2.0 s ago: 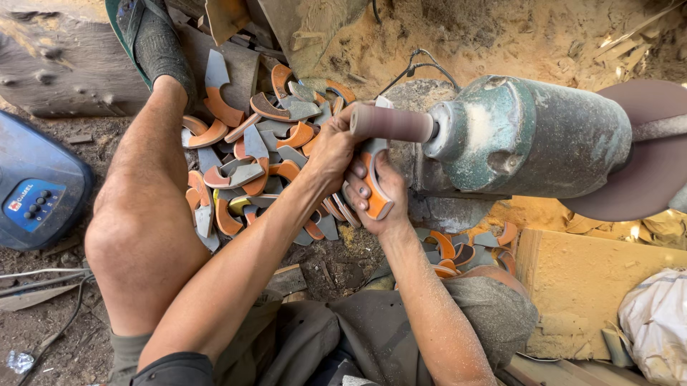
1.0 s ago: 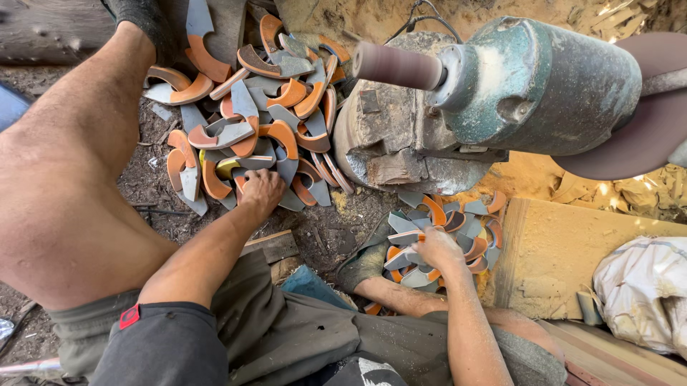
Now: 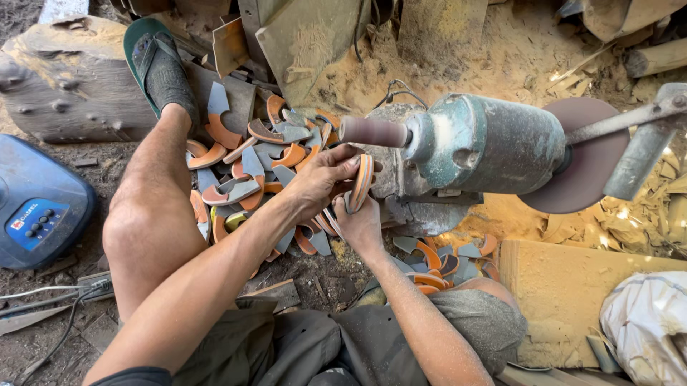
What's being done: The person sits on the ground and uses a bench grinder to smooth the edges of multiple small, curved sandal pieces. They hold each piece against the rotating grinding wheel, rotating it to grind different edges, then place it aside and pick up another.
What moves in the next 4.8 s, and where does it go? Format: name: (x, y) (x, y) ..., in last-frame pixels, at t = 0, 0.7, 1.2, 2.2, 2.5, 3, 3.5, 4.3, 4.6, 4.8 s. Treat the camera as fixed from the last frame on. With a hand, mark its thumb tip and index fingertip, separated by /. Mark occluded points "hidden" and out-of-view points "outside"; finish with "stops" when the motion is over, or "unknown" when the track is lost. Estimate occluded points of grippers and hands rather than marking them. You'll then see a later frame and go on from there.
curved orange and grey sandal piece: (361, 183) (364, 178) (367, 175) (371, 124) (367, 162) (369, 177) (367, 183) (369, 154) (370, 135) (371, 133)
left hand: (358, 161)/(371, 157) (359, 151)/(371, 150) (362, 146)/(373, 150) (360, 98)/(366, 105) (362, 131)/(367, 134) (366, 151)/(376, 146) (370, 160)/(376, 155) (361, 125)/(364, 124) (362, 97)/(368, 103) (361, 94)/(369, 101)
right hand: (339, 200)/(343, 207) (344, 198)/(342, 200) (348, 208)/(347, 207) (358, 165)/(358, 170) (353, 189)/(355, 200) (348, 209)/(350, 209) (326, 197)/(331, 185) (348, 181)/(345, 187) (353, 165)/(349, 170) (356, 161)/(352, 168)

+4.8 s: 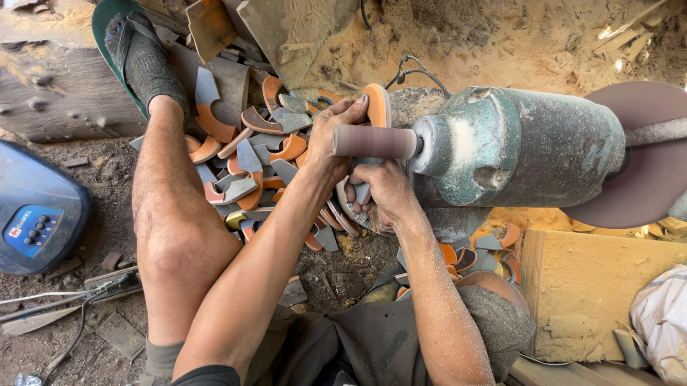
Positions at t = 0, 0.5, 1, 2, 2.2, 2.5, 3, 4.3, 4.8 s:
curved orange and grey sandal piece: (374, 142) (364, 184) (367, 205) (364, 147) (365, 143) (363, 176) (368, 199) (383, 193) (380, 155)
left hand: (360, 94)/(370, 101) (362, 145)/(366, 145) (367, 180)/(375, 174) (352, 102)/(357, 113) (353, 101)/(361, 108) (358, 139)/(366, 134) (358, 175)/(373, 155) (365, 151)/(382, 147) (365, 99)/(380, 98)
right hand: (357, 177)/(352, 185) (341, 209)/(335, 223) (316, 224)/(315, 206) (338, 177)/(335, 173) (341, 174)/(336, 171) (330, 201)/(325, 204) (351, 230)/(369, 199) (403, 192)/(391, 199) (396, 158)/(382, 167)

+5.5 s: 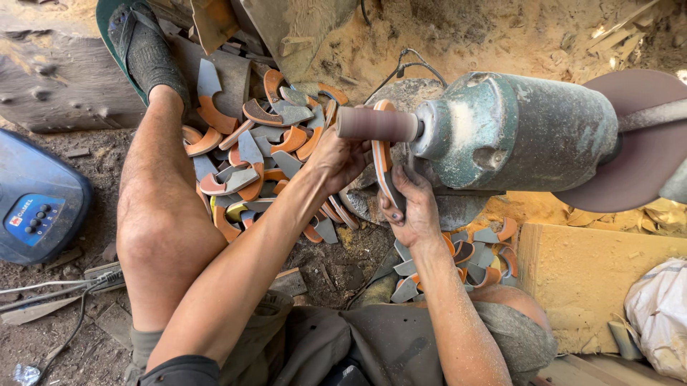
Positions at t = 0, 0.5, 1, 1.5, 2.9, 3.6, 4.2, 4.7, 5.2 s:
curved orange and grey sandal piece: (382, 161) (383, 189) (382, 182) (380, 143) (376, 186) (368, 182) (368, 180) (353, 175) (383, 107)
left hand: (374, 114)/(379, 114) (368, 163)/(383, 142) (370, 151)/(385, 140) (367, 91)/(368, 96) (368, 169)/(371, 157) (366, 135)/(382, 141) (369, 135)/(380, 137) (350, 131)/(361, 124) (369, 123)/(376, 117)
right hand: (402, 166)/(386, 177) (403, 198)/(391, 197) (397, 192)/(379, 190) (384, 157)/(374, 163) (392, 191)/(374, 176) (383, 157)/(364, 174) (385, 148)/(367, 167) (346, 198)/(344, 214) (357, 156)/(356, 164)

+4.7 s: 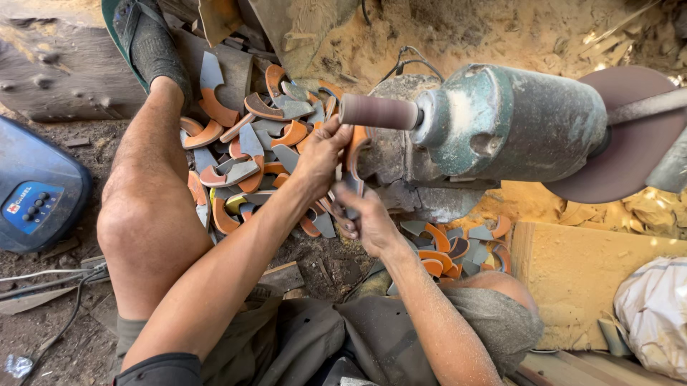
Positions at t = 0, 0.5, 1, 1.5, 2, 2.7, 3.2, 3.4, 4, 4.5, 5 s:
curved orange and grey sandal piece: (353, 166) (386, 100) (393, 96) (387, 104) (377, 134) (375, 145) (377, 156) (376, 125) (375, 158) (385, 116) (370, 169)
left hand: (352, 123)/(363, 116) (372, 115)/(378, 110) (379, 104)/(384, 91) (374, 123)/(381, 121) (366, 127)/(371, 122) (367, 134)/(375, 130) (365, 144)/(374, 143) (369, 127)/(369, 122) (358, 142)/(372, 129) (370, 103)/(377, 109) (354, 154)/(366, 146)
right hand: (345, 188)/(344, 204) (358, 147)/(357, 155) (362, 130)/(359, 129) (364, 156)/(361, 163) (366, 161)/(367, 178) (368, 170)/(381, 176) (371, 176)/(384, 182) (367, 154)/(380, 158) (379, 180)/(380, 176) (370, 148)/(380, 136) (383, 195)/(378, 192)

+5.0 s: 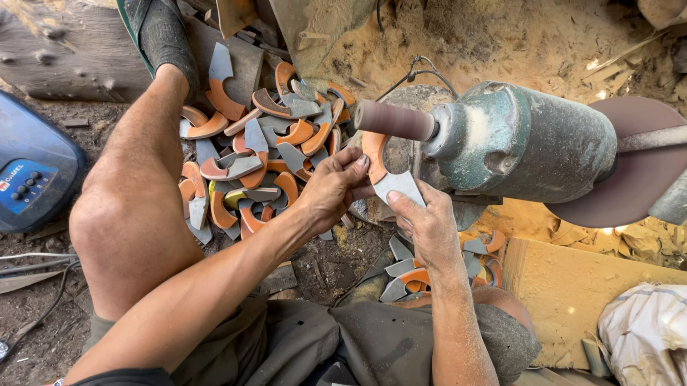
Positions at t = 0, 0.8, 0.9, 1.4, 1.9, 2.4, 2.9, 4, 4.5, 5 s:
curved orange and grey sandal piece: (382, 173) (401, 125) (402, 123) (393, 143) (378, 177) (375, 141) (381, 116) (387, 127) (381, 150) (383, 173)
left hand: (367, 157)/(378, 150) (387, 109)/(390, 110) (388, 101)/(387, 108) (377, 132)/(388, 128) (356, 139)/(366, 140) (365, 72)/(387, 82) (374, 46)/(389, 51) (368, 58)/(384, 62) (378, 80)/(392, 94) (388, 114)/(403, 127)
right hand: (394, 199)/(388, 196) (391, 153)/(390, 147) (390, 151)/(390, 145) (397, 170)/(395, 172) (386, 197)/(382, 200) (389, 164)/(372, 151) (393, 146)/(377, 129) (405, 146)/(390, 142) (386, 169)/(375, 156) (384, 191)/(373, 183)

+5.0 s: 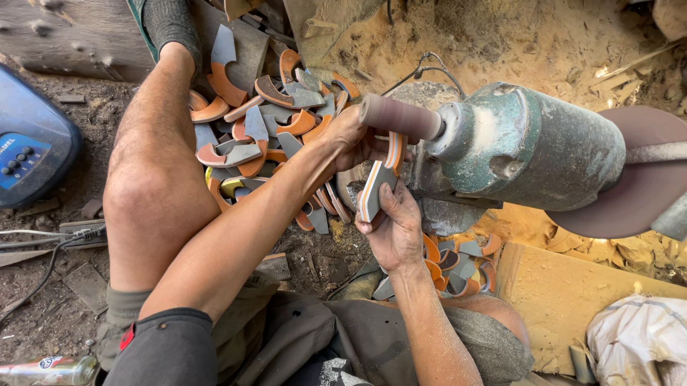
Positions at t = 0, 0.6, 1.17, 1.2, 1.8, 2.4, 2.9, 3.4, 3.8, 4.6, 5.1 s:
curved orange and grey sandal piece: (388, 169) (382, 171) (385, 174) (385, 173) (407, 103) (411, 98) (404, 109) (392, 103) (396, 95) (388, 156) (393, 167)
left hand: (396, 108)/(410, 122) (386, 126)/(400, 131) (388, 126)/(401, 135) (387, 128)/(400, 135) (386, 113)/(395, 112) (393, 99)/(402, 95) (383, 127)/(394, 122) (393, 116)/(398, 107) (393, 99)/(403, 98) (378, 145)/(385, 135) (378, 134)/(383, 110)
right hand: (389, 188)/(377, 179) (393, 159)/(374, 178) (397, 168)/(370, 188) (398, 169)/(369, 189) (366, 143)/(374, 153) (364, 131)/(371, 141) (366, 152)/(368, 158) (385, 147)/(394, 146) (388, 140)/(395, 142) (434, 163)/(389, 171) (383, 179)/(377, 182)

